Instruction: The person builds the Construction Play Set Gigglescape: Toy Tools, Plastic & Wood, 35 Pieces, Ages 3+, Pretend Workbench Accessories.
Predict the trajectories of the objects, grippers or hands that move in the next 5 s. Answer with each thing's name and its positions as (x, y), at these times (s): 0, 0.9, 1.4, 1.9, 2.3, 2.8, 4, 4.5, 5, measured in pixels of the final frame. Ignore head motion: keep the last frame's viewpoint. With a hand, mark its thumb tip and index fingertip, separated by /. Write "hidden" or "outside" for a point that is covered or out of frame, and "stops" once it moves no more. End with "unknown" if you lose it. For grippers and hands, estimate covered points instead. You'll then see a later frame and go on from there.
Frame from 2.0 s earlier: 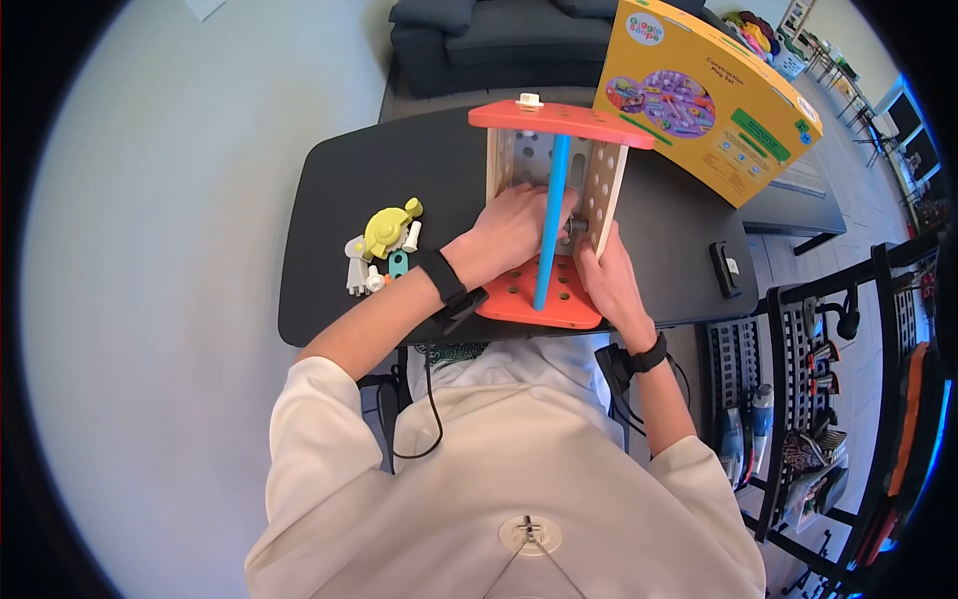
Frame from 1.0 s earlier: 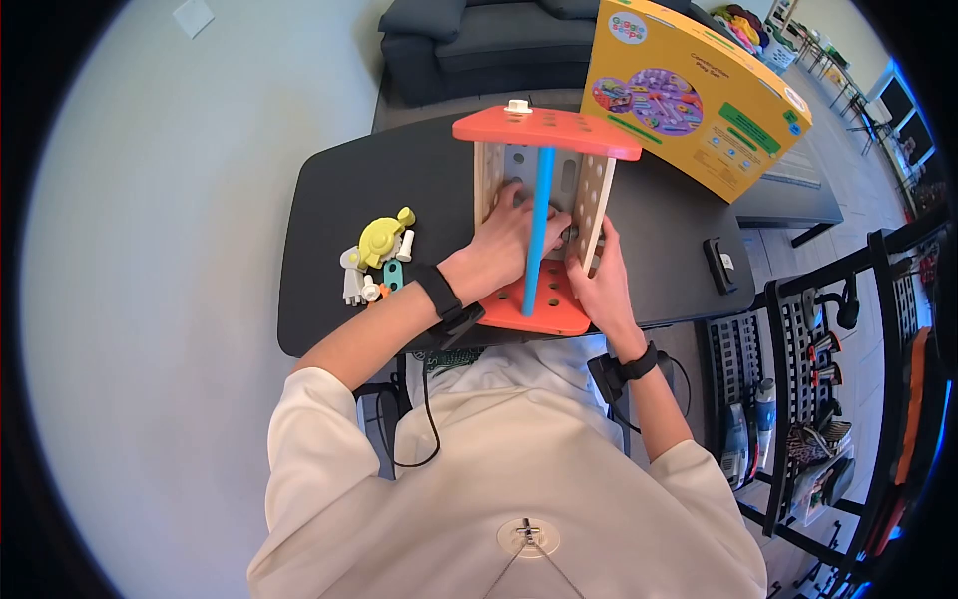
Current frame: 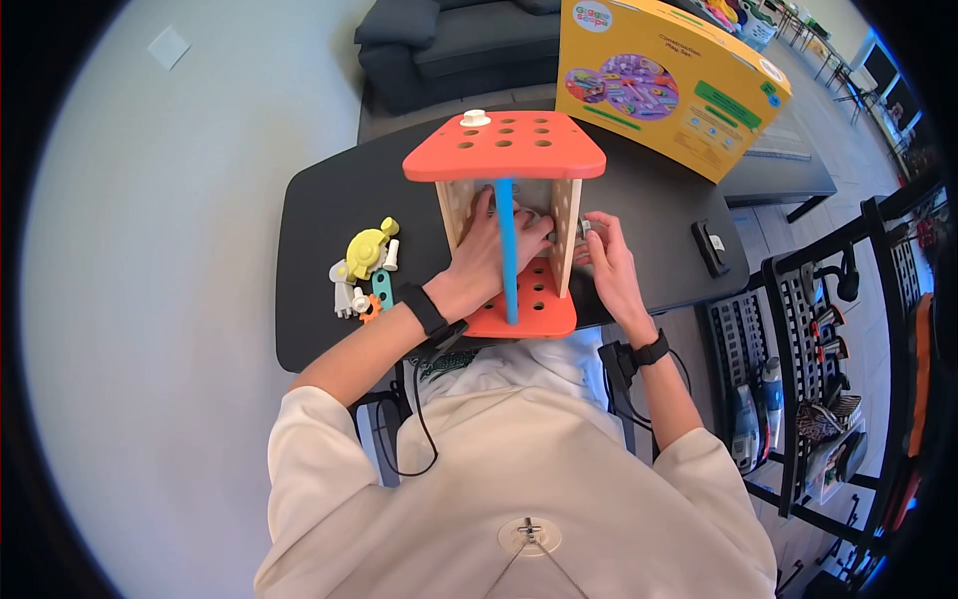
right hand: (591, 227)/(583, 216) (583, 219)/(588, 252) (587, 221)/(582, 246) (592, 238)/(587, 220) (584, 237)/(577, 222) (589, 232)/(583, 223) (572, 236)/(576, 253) (579, 239)/(576, 222) (572, 233)/(567, 251)

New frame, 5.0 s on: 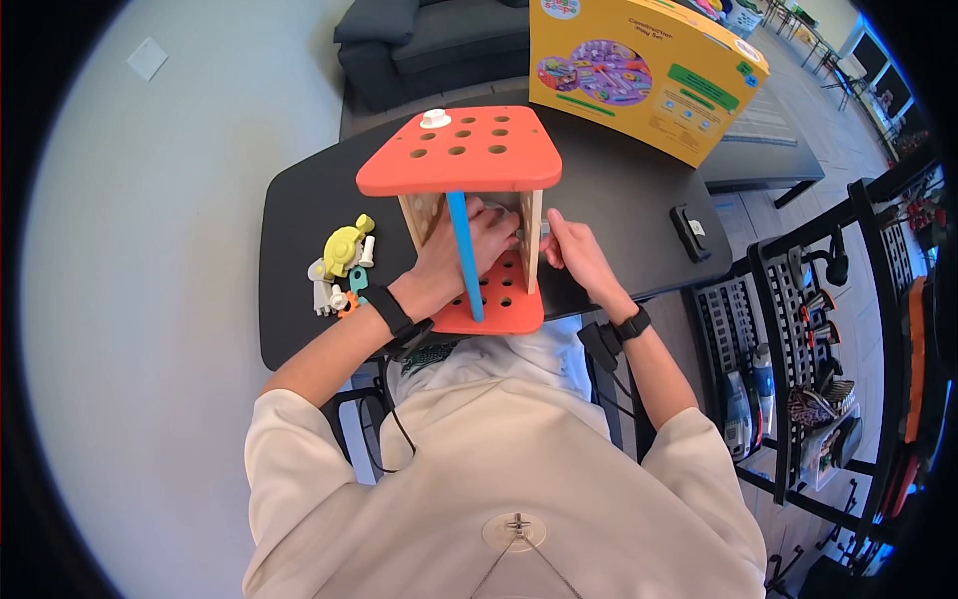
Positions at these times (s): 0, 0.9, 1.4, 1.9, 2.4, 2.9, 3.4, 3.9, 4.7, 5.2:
wooden toy toolbox with red ends: (469, 217) (470, 217) (468, 218) (468, 216) (467, 214) (468, 218) (468, 217) (470, 215) (467, 163) (457, 220)
left hand: (504, 241)/(513, 217) (505, 240)/(513, 216) (509, 238)/(513, 216) (510, 236)/(511, 217) (509, 235)/(508, 218) (506, 240)/(512, 219) (505, 238)/(510, 217) (501, 244)/(508, 219) (378, 235)/(376, 205) (384, 270)/(386, 237)
right hand: (544, 222)/(540, 241) (544, 214)/(537, 223) (542, 209)/(542, 239) (538, 212)/(541, 236) (525, 221)/(536, 226) (531, 209)/(535, 230) (536, 213)/(537, 236) (534, 231)/(527, 183) (513, 212)/(544, 127) (496, 263)/(472, 217)

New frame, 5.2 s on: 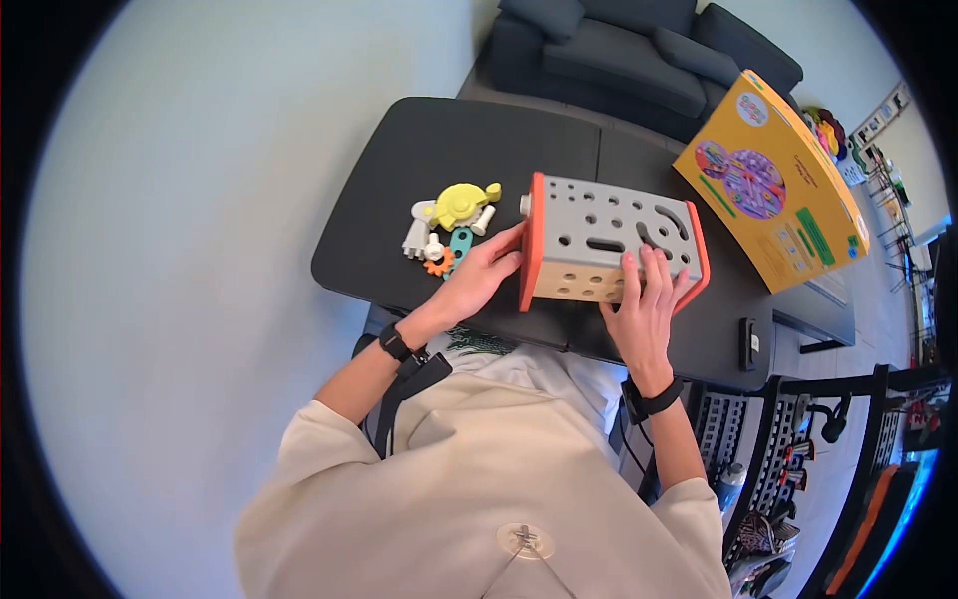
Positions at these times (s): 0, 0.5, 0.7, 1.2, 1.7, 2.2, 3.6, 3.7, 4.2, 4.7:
wooden toy toolbox with red ends: (611, 244) (590, 239) stops
white toy bolt: (482, 220) (482, 220) (482, 220) (488, 220) (492, 256) (498, 302) (528, 319) (526, 321) (520, 326) (536, 321)
orange toy gear: (439, 262) (439, 262) (439, 262) (439, 262) (439, 262) (439, 262) (456, 265) (470, 269) (494, 295) (529, 301)
left hand: (521, 250)/(528, 219) (446, 243)/(455, 232) (459, 235)/(467, 221) (477, 237)/(485, 222) (477, 237)/(475, 225) (484, 318)/(483, 313) (446, 261)/(438, 255) (458, 271)/(450, 267) (480, 304)/(476, 295) (511, 310)/(509, 293)
right hand: (607, 295)/(628, 250) (586, 296)/(600, 250) (587, 297)/(601, 246) (590, 300)/(599, 247) (591, 301)/(597, 252) (492, 345)/(489, 304) (526, 339)/(525, 308) (524, 342)/(522, 312) (525, 345)/(517, 314) (538, 338)/(532, 307)

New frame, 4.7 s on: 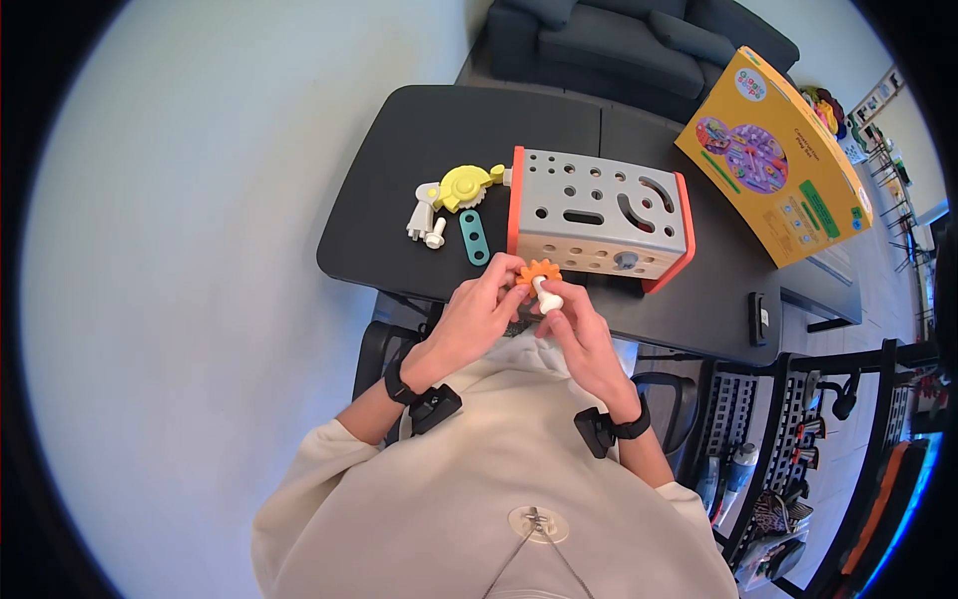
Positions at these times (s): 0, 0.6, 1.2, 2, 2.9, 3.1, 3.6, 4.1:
white toy bolt: (546, 297) (569, 277) (574, 274) (574, 270) stops
orange toy gear: (539, 277) (571, 271) (575, 271) (574, 269) (576, 261) stops
left hand: (522, 286)/(519, 269) (551, 277)/(553, 258) (554, 277)/(554, 262) (552, 273)/(553, 258) (551, 266)/(554, 251) (550, 268)/(554, 250) (547, 267)/(525, 204) (570, 269)/(559, 202)
right hand: (550, 313)/(542, 281) (572, 295)/(574, 280) (575, 295)/(589, 281) (582, 281)/(620, 216) (571, 270)/(596, 197) (573, 268)/(597, 199) (575, 267)/(598, 197) (587, 266)/(602, 199)

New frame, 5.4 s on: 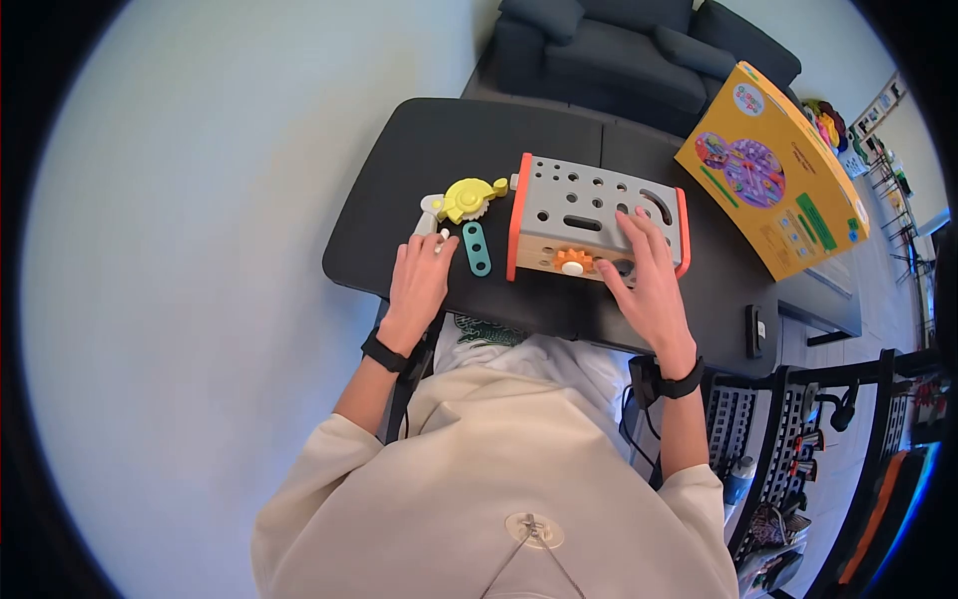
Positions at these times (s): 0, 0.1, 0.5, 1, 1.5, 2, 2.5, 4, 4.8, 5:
white toy bolt: (442, 240) (440, 239) (442, 232) (548, 175) (682, 232) (680, 222) (678, 239) (679, 232) stops
left hand: (439, 259)/(451, 233) (435, 257)/(450, 232) (440, 251)/(452, 235) (539, 167)/(536, 134) (697, 216)/(681, 201) (701, 224)/(675, 204) (703, 233)/(671, 226) (674, 246)/(670, 182) (684, 250)/(692, 167) (677, 243)/(682, 161)
right hand: (602, 261)/(620, 212) (611, 261)/(626, 215) (633, 260)/(643, 221) (682, 238)/(686, 207) (720, 221)/(714, 212) (711, 225)/(694, 206) (713, 233)/(686, 205) (715, 227)/(700, 216) (694, 227)/(676, 211) (696, 230)/(681, 216)

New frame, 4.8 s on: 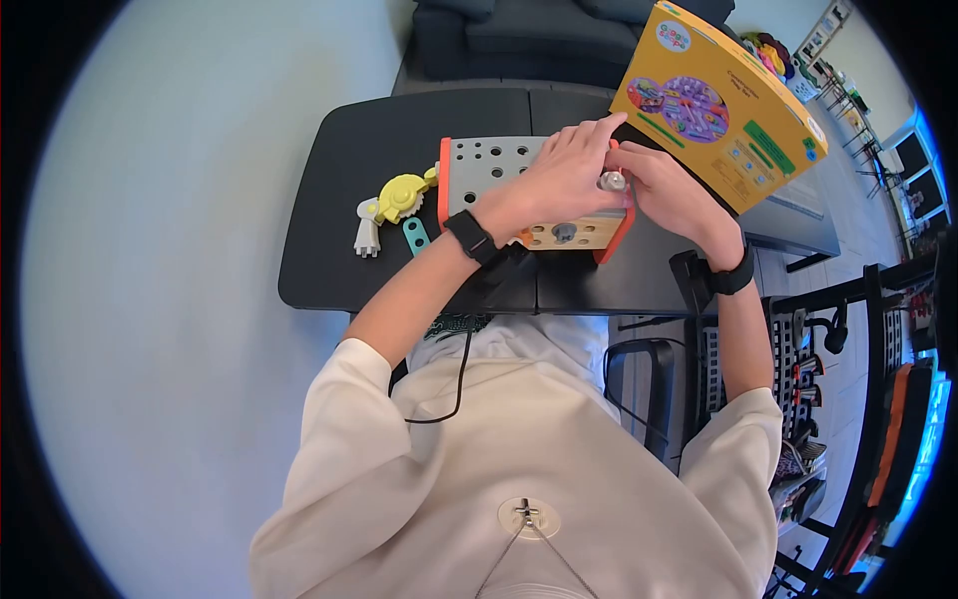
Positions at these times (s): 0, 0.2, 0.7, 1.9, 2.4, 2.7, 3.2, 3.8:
left hand: (625, 201)/(617, 114) (615, 195)/(606, 111) (617, 209)/(617, 148) (605, 199)/(604, 142) (603, 200)/(601, 136) (605, 195)/(594, 128) (612, 204)/(594, 128) (605, 201)/(595, 125)
right hand: (630, 176)/(608, 163) (632, 178)/(613, 167) (606, 170)/(621, 169) (604, 172)/(605, 165) (606, 176)/(612, 173) (611, 182)/(626, 177) (613, 177)/(629, 174) (609, 184)/(628, 189)

